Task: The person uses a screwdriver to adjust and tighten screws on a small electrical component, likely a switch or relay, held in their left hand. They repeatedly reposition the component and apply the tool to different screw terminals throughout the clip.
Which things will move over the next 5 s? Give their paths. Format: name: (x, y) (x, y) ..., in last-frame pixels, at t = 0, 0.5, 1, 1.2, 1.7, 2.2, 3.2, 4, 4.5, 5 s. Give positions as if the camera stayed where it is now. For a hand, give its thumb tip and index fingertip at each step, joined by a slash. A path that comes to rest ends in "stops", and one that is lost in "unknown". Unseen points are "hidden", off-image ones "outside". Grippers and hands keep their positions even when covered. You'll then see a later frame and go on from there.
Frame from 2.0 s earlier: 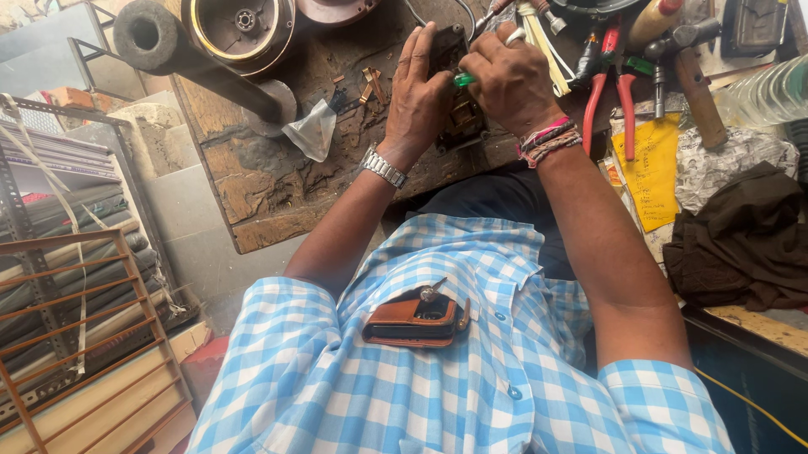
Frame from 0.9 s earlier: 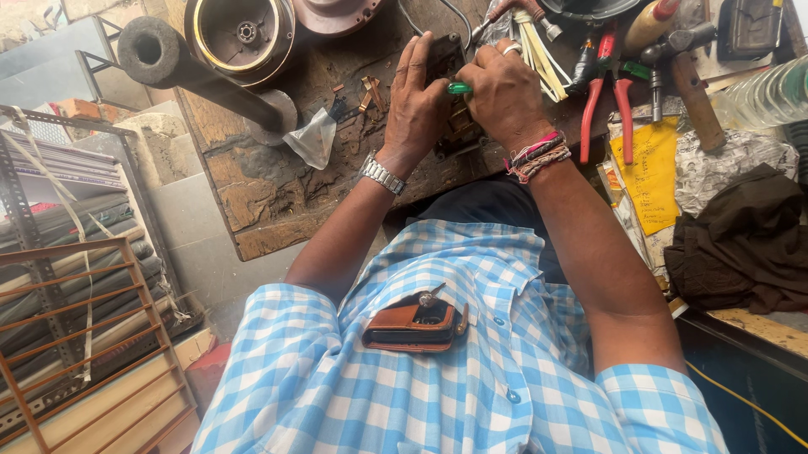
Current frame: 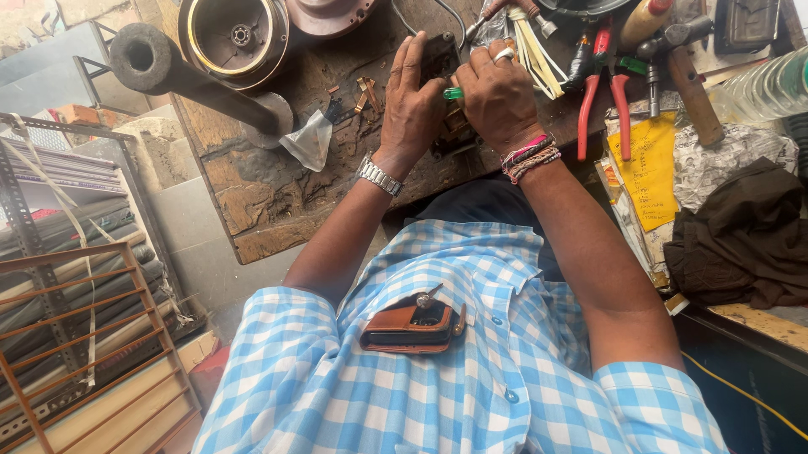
green-handled screwdriver: (454, 93) (484, 72) (489, 71) (484, 74) (479, 76) hidden hidden (468, 76) hidden hidden
right hand: (455, 71)/(470, 75) (481, 78)/(489, 68) (480, 76)/(484, 46) (477, 78)/(474, 47) (475, 82)/(471, 48) (473, 91)/(447, 59) (470, 83)/(455, 62) (465, 79)/(457, 40) (457, 87)/(446, 52) (454, 85)/(449, 58)

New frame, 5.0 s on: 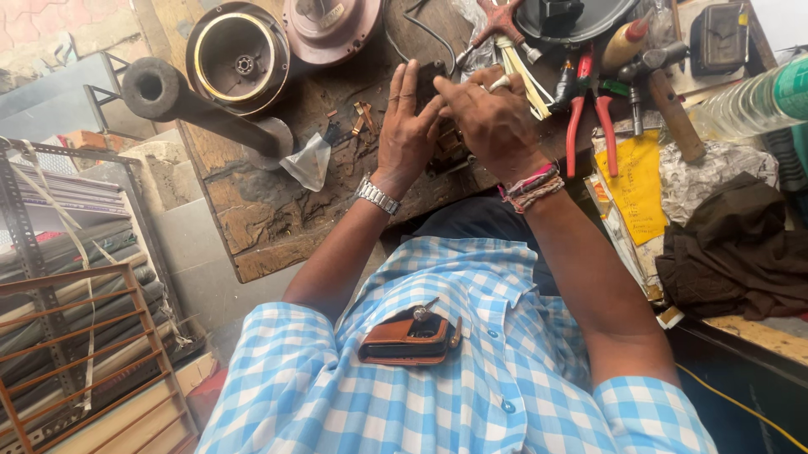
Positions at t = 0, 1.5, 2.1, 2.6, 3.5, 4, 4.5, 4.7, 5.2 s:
green-handled screwdriver: hidden (463, 96) (461, 104) (487, 87) (457, 95) hidden hidden hidden hidden
right hand: (447, 105)/(442, 81) (447, 102)/(457, 60) (452, 114)/(427, 89) (472, 87)/(479, 59) (460, 102)/(450, 76) (446, 107)/(432, 74) (457, 110)/(433, 79) (451, 108)/(430, 81) (453, 116)/(429, 90)

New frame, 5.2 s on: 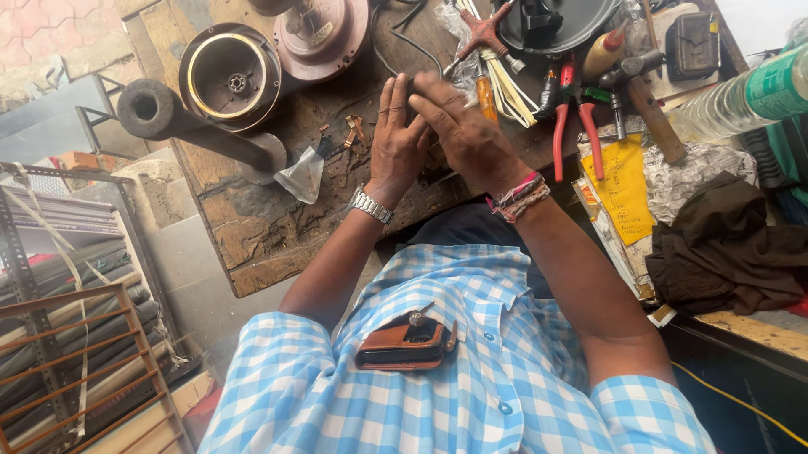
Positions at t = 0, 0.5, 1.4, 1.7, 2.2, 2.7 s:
green-handled screwdriver: hidden hidden hidden (474, 94) (462, 102) (540, 89)
right hand: (442, 123)/(417, 99) (436, 129)/(415, 102) (445, 118)/(432, 95) (460, 95)/(463, 67) (449, 105)/(450, 80) (521, 88)/(529, 66)

